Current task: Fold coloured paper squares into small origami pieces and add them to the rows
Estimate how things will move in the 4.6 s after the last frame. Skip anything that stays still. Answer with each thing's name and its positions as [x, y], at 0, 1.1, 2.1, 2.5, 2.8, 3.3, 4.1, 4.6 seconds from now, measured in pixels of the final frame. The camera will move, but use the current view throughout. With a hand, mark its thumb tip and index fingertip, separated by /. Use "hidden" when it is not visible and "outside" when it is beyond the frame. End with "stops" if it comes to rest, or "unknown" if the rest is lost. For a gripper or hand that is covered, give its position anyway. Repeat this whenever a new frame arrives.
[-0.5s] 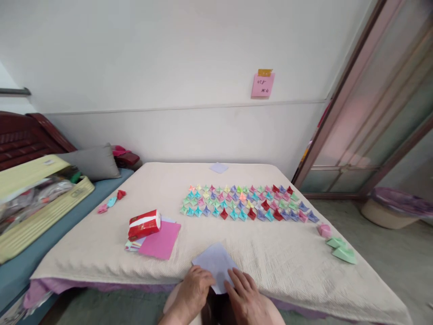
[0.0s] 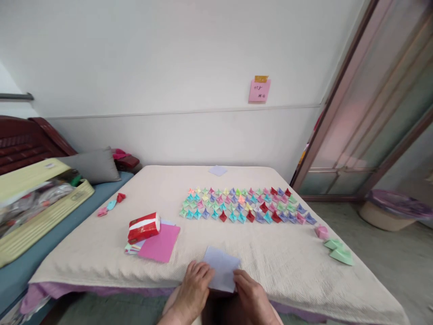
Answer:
lavender paper square: [221, 269] [225, 261] [226, 257] [225, 262] [218, 266] [216, 264] [224, 274] [222, 267]
left hand: [202, 286]/[218, 273] [224, 282]/[230, 270] [219, 277]/[225, 263] [219, 269]/[222, 261] [217, 270]/[218, 264] [219, 276]/[222, 269] [223, 285]/[226, 269] [219, 273]/[222, 273]
right hand: [239, 280]/[232, 287] [242, 267]/[240, 256] [231, 252]/[232, 248] [233, 267]/[236, 269] [236, 267]/[232, 255] [231, 278]/[230, 279] [228, 277]/[228, 275] [225, 270]/[225, 277]

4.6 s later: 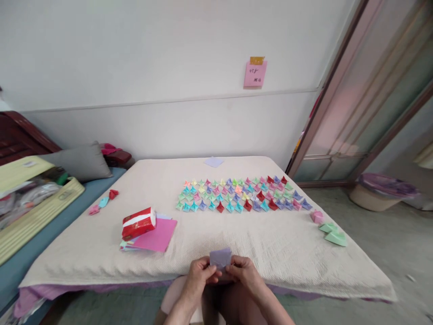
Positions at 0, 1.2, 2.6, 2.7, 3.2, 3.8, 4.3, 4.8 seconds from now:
lavender paper square: [221, 258] [219, 255] [218, 262] [219, 263] [222, 267] [222, 274] [224, 273] [225, 269]
left hand: [218, 264]/[220, 264] [214, 266]/[219, 267] [214, 269]/[216, 268] [214, 270]/[217, 271] [222, 266]/[223, 276] [222, 266]/[226, 267] [219, 266]/[219, 271] [218, 266]/[217, 269]
right hand: [224, 261]/[224, 267] [228, 269]/[236, 275] [234, 274]/[227, 265] [234, 274]/[226, 265] [230, 268]/[231, 276] [225, 274]/[229, 282] [229, 277]/[231, 281] [234, 271]/[238, 276]

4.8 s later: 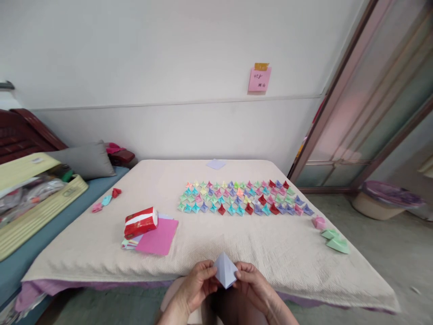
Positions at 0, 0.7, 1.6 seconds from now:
left hand: [219, 267]/[217, 271] [214, 273]/[212, 258] [223, 278]/[216, 278]
right hand: [235, 273]/[239, 278] [231, 281]/[226, 259] [225, 267]/[228, 272]

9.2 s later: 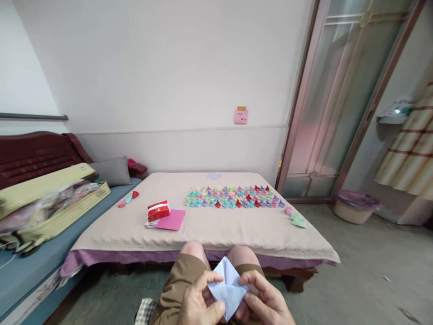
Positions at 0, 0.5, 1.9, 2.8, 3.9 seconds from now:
lavender paper square: [228, 288] [229, 289] [228, 292] [230, 299] [216, 283]
left hand: [225, 308]/[222, 285] [224, 299]/[227, 295] [229, 307]/[223, 266] [217, 286]/[215, 263] [214, 274]/[214, 280]
right hand: [243, 290]/[239, 286] [244, 290]/[240, 290] [232, 294]/[233, 299] [229, 302]/[228, 309] [241, 284]/[234, 283]

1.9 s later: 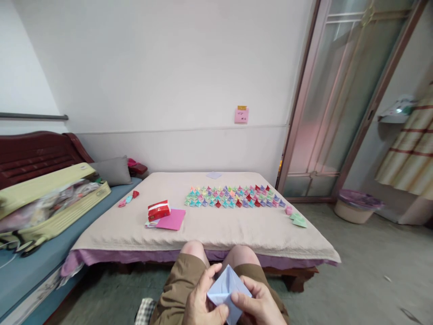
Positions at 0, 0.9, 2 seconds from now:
lavender paper square: [229, 292] [231, 299] [217, 283]
left hand: [229, 307]/[224, 266] [217, 286]/[215, 263] [214, 274]/[214, 280]
right hand: [232, 294]/[234, 299] [229, 302]/[229, 309] [241, 284]/[234, 283]

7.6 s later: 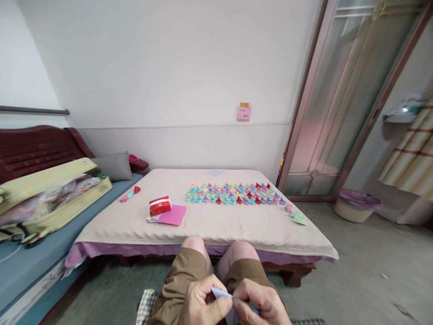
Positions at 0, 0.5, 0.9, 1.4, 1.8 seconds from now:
lavender paper square: [229, 301] [226, 295] [224, 289] [223, 284] [224, 281]
left hand: [234, 299]/[225, 308] [236, 301]/[224, 307] [226, 294]/[225, 303] [223, 287]/[223, 286] [222, 286]/[216, 273]

